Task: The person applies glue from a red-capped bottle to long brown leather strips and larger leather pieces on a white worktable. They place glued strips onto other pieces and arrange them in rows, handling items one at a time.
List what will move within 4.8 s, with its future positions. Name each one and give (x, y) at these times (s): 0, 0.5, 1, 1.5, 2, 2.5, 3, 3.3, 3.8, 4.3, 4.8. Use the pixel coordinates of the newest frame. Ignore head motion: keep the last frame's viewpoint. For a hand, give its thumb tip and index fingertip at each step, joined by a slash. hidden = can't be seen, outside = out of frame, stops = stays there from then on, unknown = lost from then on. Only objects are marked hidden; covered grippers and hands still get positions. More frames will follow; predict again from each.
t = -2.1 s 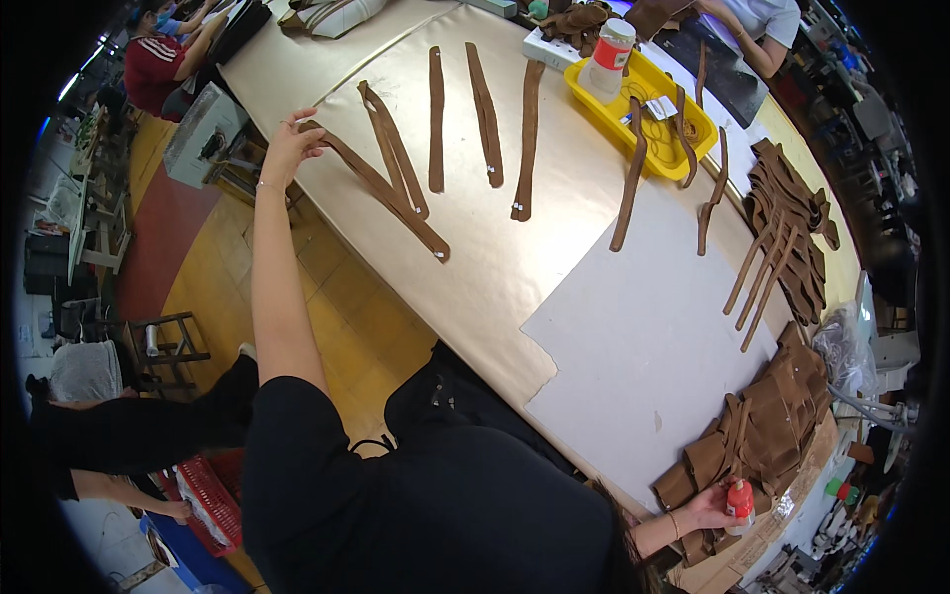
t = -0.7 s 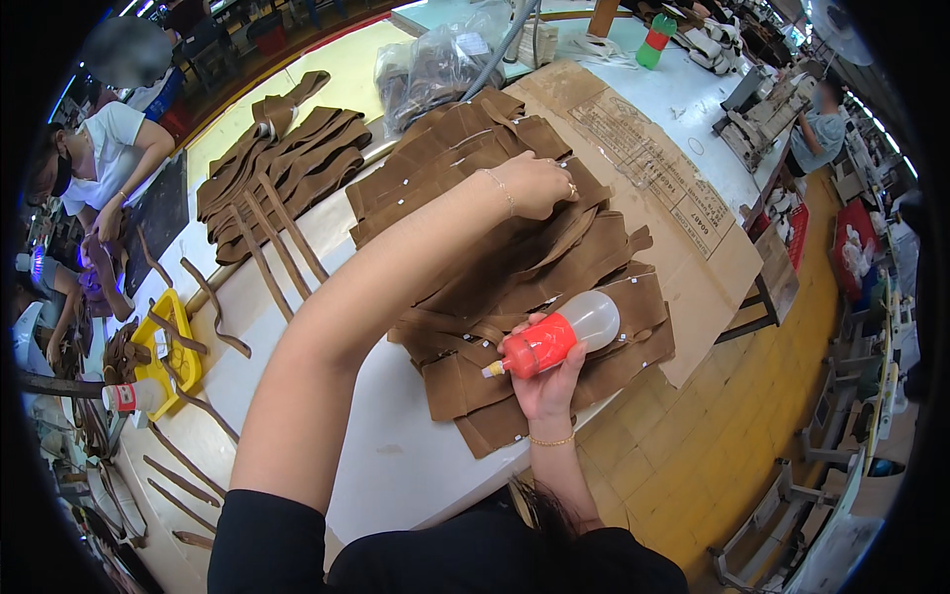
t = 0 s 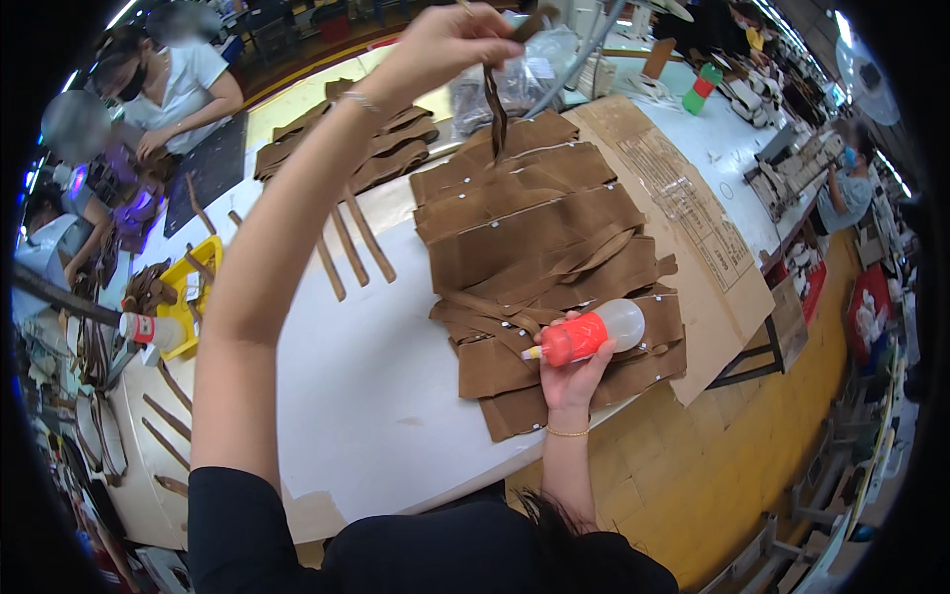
red-capped glue bottle: (591, 333) (612, 314) (611, 294) (620, 305) (603, 325) (594, 333) (597, 331) (603, 323) (612, 311) stops
narrow brown leather strip pair: (494, 92) (148, 472) (202, 546) (235, 471) (221, 487) stops
narrow brown leather strip pair: (591, 252) (591, 252) (591, 252) (591, 252) (591, 252) (583, 264) (589, 261) (532, 255) (179, 479) (255, 454) (223, 441)
left hand: (508, 51)/(508, 45) (96, 509)/(82, 468) (165, 554)/(163, 546) (179, 484)/(180, 480) (287, 327)/(287, 309) (534, 300)/(525, 287) (543, 303)/(530, 295) (531, 217)/(519, 225) (144, 485)/(155, 471) (195, 454)/(197, 451) (164, 453)/(162, 444)
right hand: (618, 342)/(572, 316) (634, 319)/(600, 293) (633, 292)/(596, 273) (641, 302)/(611, 284) (633, 332)/(596, 305) (627, 341)/(582, 314) (629, 339)/(584, 310) (631, 329)/(588, 302) (638, 316)/(602, 285) stops

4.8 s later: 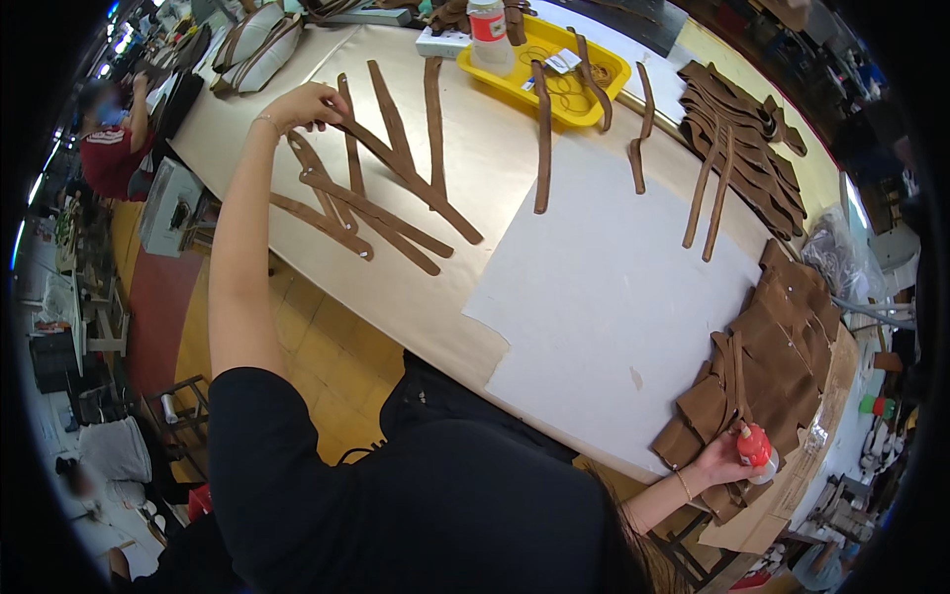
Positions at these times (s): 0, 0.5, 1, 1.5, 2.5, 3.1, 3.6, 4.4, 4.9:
red-capped glue bottle: (756, 451) (758, 477) (742, 519) (725, 555) (745, 512) (761, 440) (763, 432) (736, 553) (714, 566)
narrow brown leather strip: hidden hidden (734, 394) (745, 422) (843, 294) (488, 223) (451, 160) (444, 145) (444, 145)
narrow brown leather strip pair: hidden (756, 428) (756, 428) (756, 428) (756, 428) (756, 428) (756, 428) (756, 428) (734, 428)
left hand: (335, 123)/(340, 114) (666, 281)/(684, 268) (737, 358)/(746, 352) (747, 429)/(748, 415) (862, 360)/(839, 336) (465, 167)/(474, 170) (408, 95)/(416, 85) (704, 374)/(719, 372) (675, 478)/(682, 481)
right hand: (764, 470)/(764, 432) (759, 505)/(769, 461) (740, 548)/(756, 502) (715, 584)/(739, 540) (747, 538)/(757, 492) (776, 465)/(766, 414) (779, 458)/(766, 406) (728, 585)/(751, 537) outside/(729, 550)

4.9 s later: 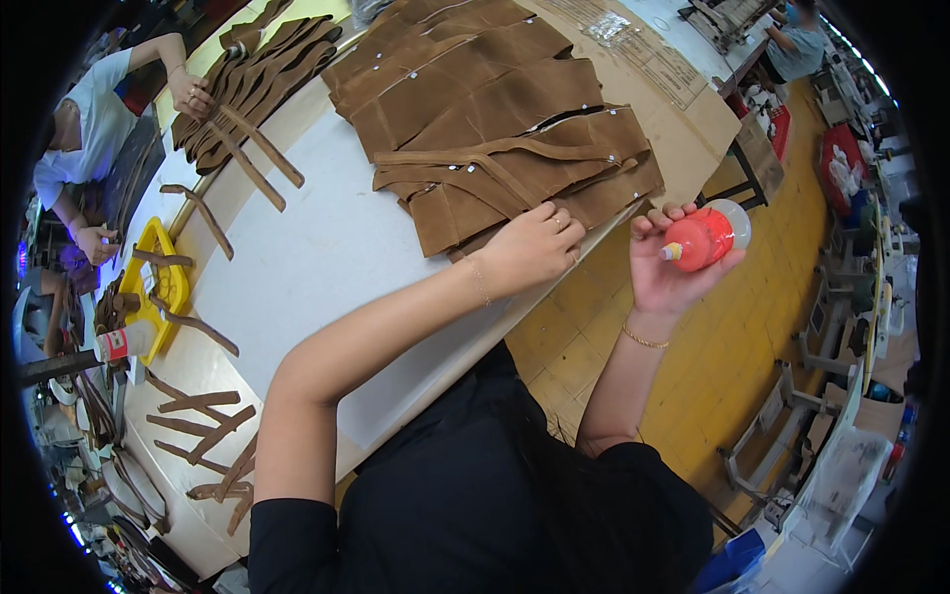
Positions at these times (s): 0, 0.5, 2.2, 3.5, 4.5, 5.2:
red-capped glue bottle: (707, 236) (706, 233) (160, 168) (251, 179) (239, 221) (573, 163)
narrow brown leather strip pair: (497, 178) (448, 155) (203, 384) (235, 578) (282, 491) (248, 520)
left hand: (558, 258)/(567, 246) (540, 141)/(542, 148) (144, 299)/(167, 274) (217, 588)/(211, 577) (244, 540)/(246, 543) (330, 222)/(333, 203)
right hand: (747, 260)/(693, 209) (744, 254)/(691, 210) outside/(124, 216) (274, 122)/(219, 186) (252, 169)/(212, 231) (635, 152)/(540, 141)

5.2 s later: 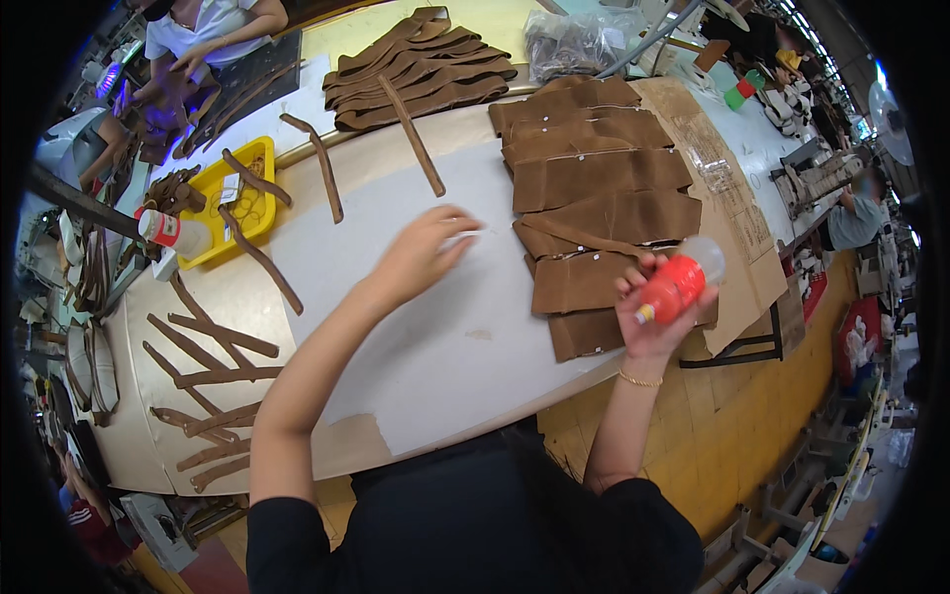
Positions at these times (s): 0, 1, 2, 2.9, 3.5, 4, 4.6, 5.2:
red-capped glue bottle: (678, 284) (681, 280) (593, 236) (589, 240) (565, 229) (580, 239) (531, 230) (533, 231)
narrow brown leather strip pair: (583, 238) (587, 258) (218, 368) (184, 266) (197, 332) stops
left hand: (466, 242)/(475, 227) (541, 238)/(534, 225) (117, 415)/(123, 385) (97, 268)/(101, 264) (101, 381)/(102, 377) (169, 381)/(160, 364) (174, 383)/(168, 380) (174, 383)/(167, 380)
right hand: (721, 291)/(664, 259) (718, 292)/(670, 259) (638, 227)/(564, 217) (635, 232)/(562, 220) (609, 217)/(535, 214) (619, 227)/(550, 221) (571, 214)/(500, 216) (571, 214)/(503, 218)

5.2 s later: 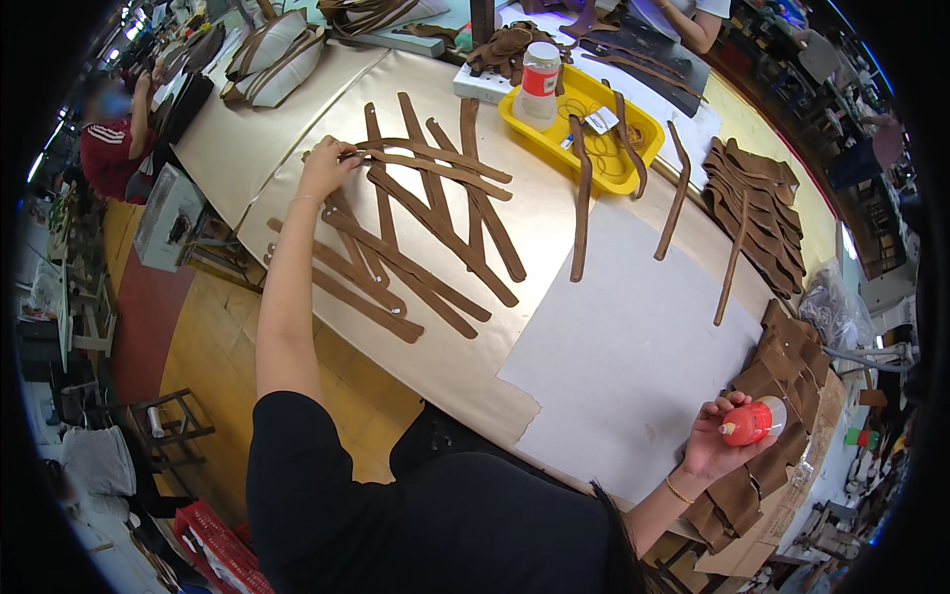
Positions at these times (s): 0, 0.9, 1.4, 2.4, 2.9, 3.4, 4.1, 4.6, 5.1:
red-capped glue bottle: (753, 422) (749, 412) (751, 403) (751, 422) (752, 429) (750, 557) (740, 574) (735, 587) (755, 570)
narrow brown leather strip pair: (436, 159) (425, 158) (383, 90) (384, 145) (431, 146) stops
wide brown leather piece: hidden hidden hidden hidden hidden (733, 482) (737, 485) (750, 492) (759, 500)
left hand: (355, 160)/(351, 149) (343, 143)/(336, 145) (351, 14)/(342, 12) (450, 107)/(441, 108) (635, 317)/(643, 301) (677, 434)/(671, 422) (693, 438)/(700, 407) (733, 467)/(742, 447) (845, 500)/(830, 497)
right hand: (775, 437)/(750, 397) (769, 425)/(746, 387) (770, 413)/(746, 378) (770, 433)/(748, 396) (772, 444)/(752, 403) (750, 584)/(760, 539) outside/(752, 559) outside/(747, 572) (754, 590)/(765, 552)

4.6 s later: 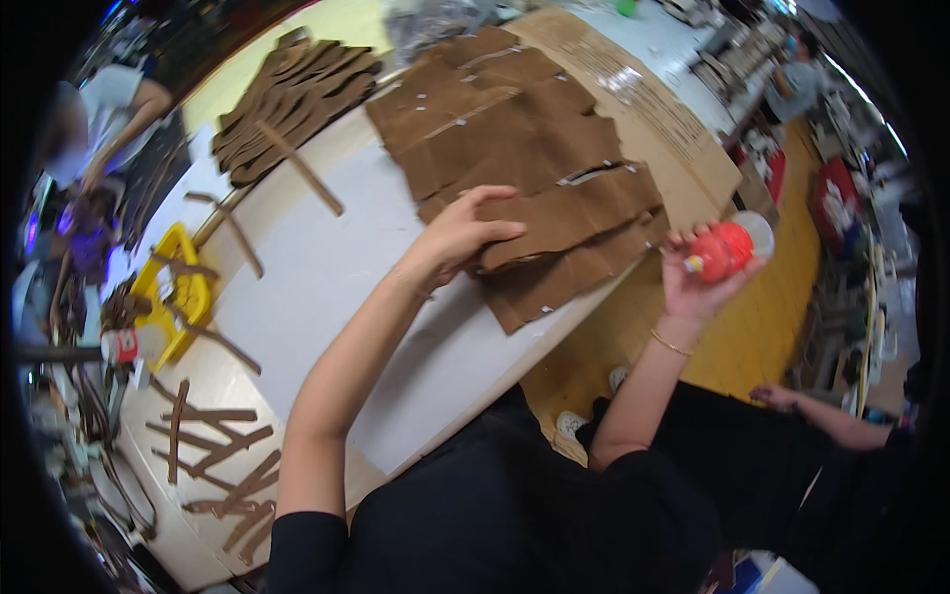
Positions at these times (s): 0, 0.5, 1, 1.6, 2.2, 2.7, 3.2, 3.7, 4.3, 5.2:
red-capped glue bottle: (729, 248) (716, 215) (653, 193) (506, 221) (394, 269) (437, 232) (440, 229) (450, 223) (303, 320) (342, 199)
wide brown leather piece: (564, 215) (356, 399) (344, 414) (356, 393) (353, 375) (386, 364) (380, 365) (378, 365) (342, 423) (344, 409)
wide brown leather piece: hidden (273, 466) (314, 387) (343, 377) (339, 353) (341, 356) (340, 353) (334, 359) (300, 360) (298, 364)
left hand: (518, 231)/(511, 200) (230, 327)/(335, 274) (408, 511)/(402, 468) (326, 352)/(323, 348) (332, 316)/(325, 311) (297, 332)/(298, 322) (310, 334)/(312, 329) (323, 375)/(326, 359) (334, 371)/(317, 345) (260, 437)/(254, 426)
right hand: (767, 267)/(716, 224) (750, 227)/(698, 191) (707, 195)/(631, 165) (557, 197)/(477, 214) (401, 229)/(373, 264) (451, 201)/(417, 229) (453, 195)/(418, 227) (468, 191)/(429, 217) (283, 300)/(289, 330) (318, 155)/(332, 218)

